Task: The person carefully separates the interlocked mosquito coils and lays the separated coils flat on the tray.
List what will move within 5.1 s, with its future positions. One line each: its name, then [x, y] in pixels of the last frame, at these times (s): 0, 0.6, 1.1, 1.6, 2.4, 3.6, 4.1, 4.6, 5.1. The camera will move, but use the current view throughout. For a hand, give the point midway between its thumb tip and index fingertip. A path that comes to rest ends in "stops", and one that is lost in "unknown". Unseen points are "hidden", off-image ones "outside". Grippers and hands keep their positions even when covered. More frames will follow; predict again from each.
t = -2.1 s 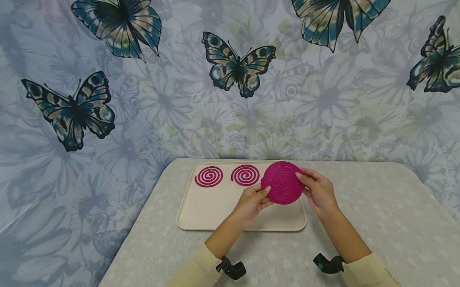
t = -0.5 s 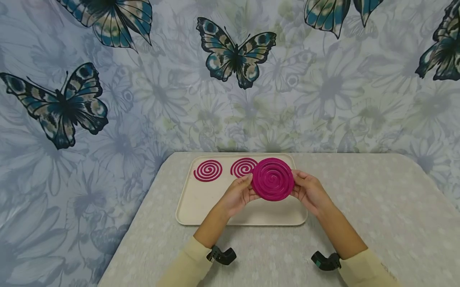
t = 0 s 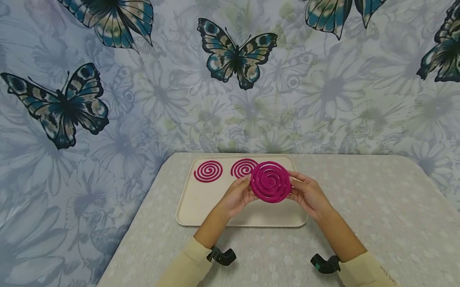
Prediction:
pink spiral mosquito coil: [270, 182] [269, 183] [267, 186] [267, 184] [266, 186] [272, 187] [271, 189] stops
pink spiral mosquito coil: [271, 182] [270, 183] [268, 186] [269, 184] [267, 186] [273, 187] [273, 189] stops
left hand: [251, 175] [256, 185] [254, 186] [252, 183] [252, 183] [257, 180] [259, 189] stops
right hand: [281, 176] [280, 177] [274, 181] [274, 180] [269, 178] [274, 179] [271, 177] [277, 174] [275, 182]

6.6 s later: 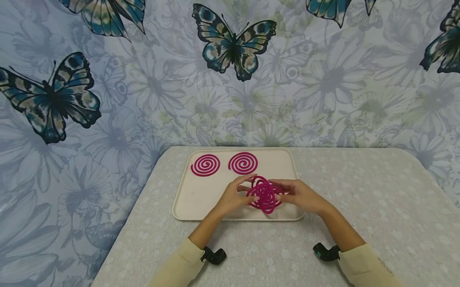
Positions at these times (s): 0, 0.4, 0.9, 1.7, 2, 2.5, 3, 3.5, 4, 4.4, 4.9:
pink spiral mosquito coil: [264, 195] [254, 186] [254, 183] [256, 177] [257, 178] [257, 177] [257, 178] [257, 181] [257, 183] [258, 180] [253, 176]
pink spiral mosquito coil: [266, 195] [257, 186] [258, 183] [260, 177] [261, 178] [261, 177] [260, 178] [261, 181] [261, 183] [261, 180] [258, 177]
left hand: [251, 186] [241, 179] [240, 179] [249, 184] [248, 183] [249, 183] [250, 180] [250, 182] [250, 182] [249, 181] [245, 177]
right hand: [266, 187] [264, 182] [256, 192] [256, 182] [258, 181] [259, 180] [257, 180] [260, 182] [257, 183] [261, 187] [259, 176]

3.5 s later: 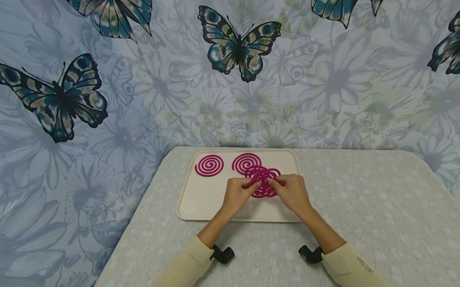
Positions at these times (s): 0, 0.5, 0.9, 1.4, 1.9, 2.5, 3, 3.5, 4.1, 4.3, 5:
left hand: [254, 183] [254, 183] [253, 181] [249, 177] [250, 179] [249, 180] [252, 185] [252, 183] [245, 174] stops
right hand: [263, 183] [261, 183] [265, 188] [263, 177] [266, 179] [269, 179] [269, 180] [269, 177] [270, 175] [272, 172] [267, 178]

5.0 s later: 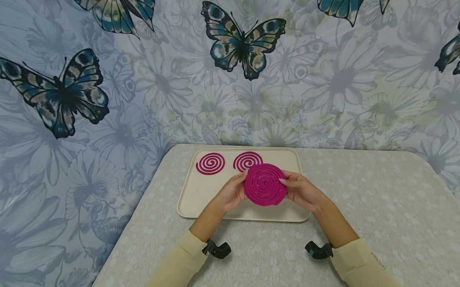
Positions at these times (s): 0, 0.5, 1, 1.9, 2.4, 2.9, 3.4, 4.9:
pink spiral mosquito coil: [265, 184] [266, 183] [263, 181] [257, 177] [251, 173] stops
pink spiral mosquito coil: [265, 184] [266, 183] [263, 181] [259, 177] [255, 173] [256, 175] [263, 172] [279, 173]
left hand: [244, 172] [244, 172] [249, 180] [248, 179] [245, 175] [248, 174] [249, 174] [238, 172]
right hand: [270, 177] [271, 174] [272, 174] [274, 169] [257, 185] [259, 182] [264, 173] [281, 170]

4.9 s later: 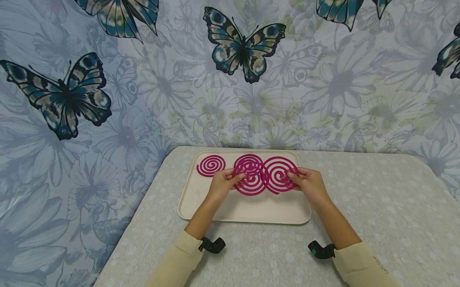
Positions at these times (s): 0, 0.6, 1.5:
pink spiral mosquito coil: [250, 177] [242, 174] [230, 194]
pink spiral mosquito coil: [280, 175] [281, 175] [277, 196]
left hand: [238, 173] [229, 171] [215, 183]
right hand: [282, 172] [284, 172] [280, 189]

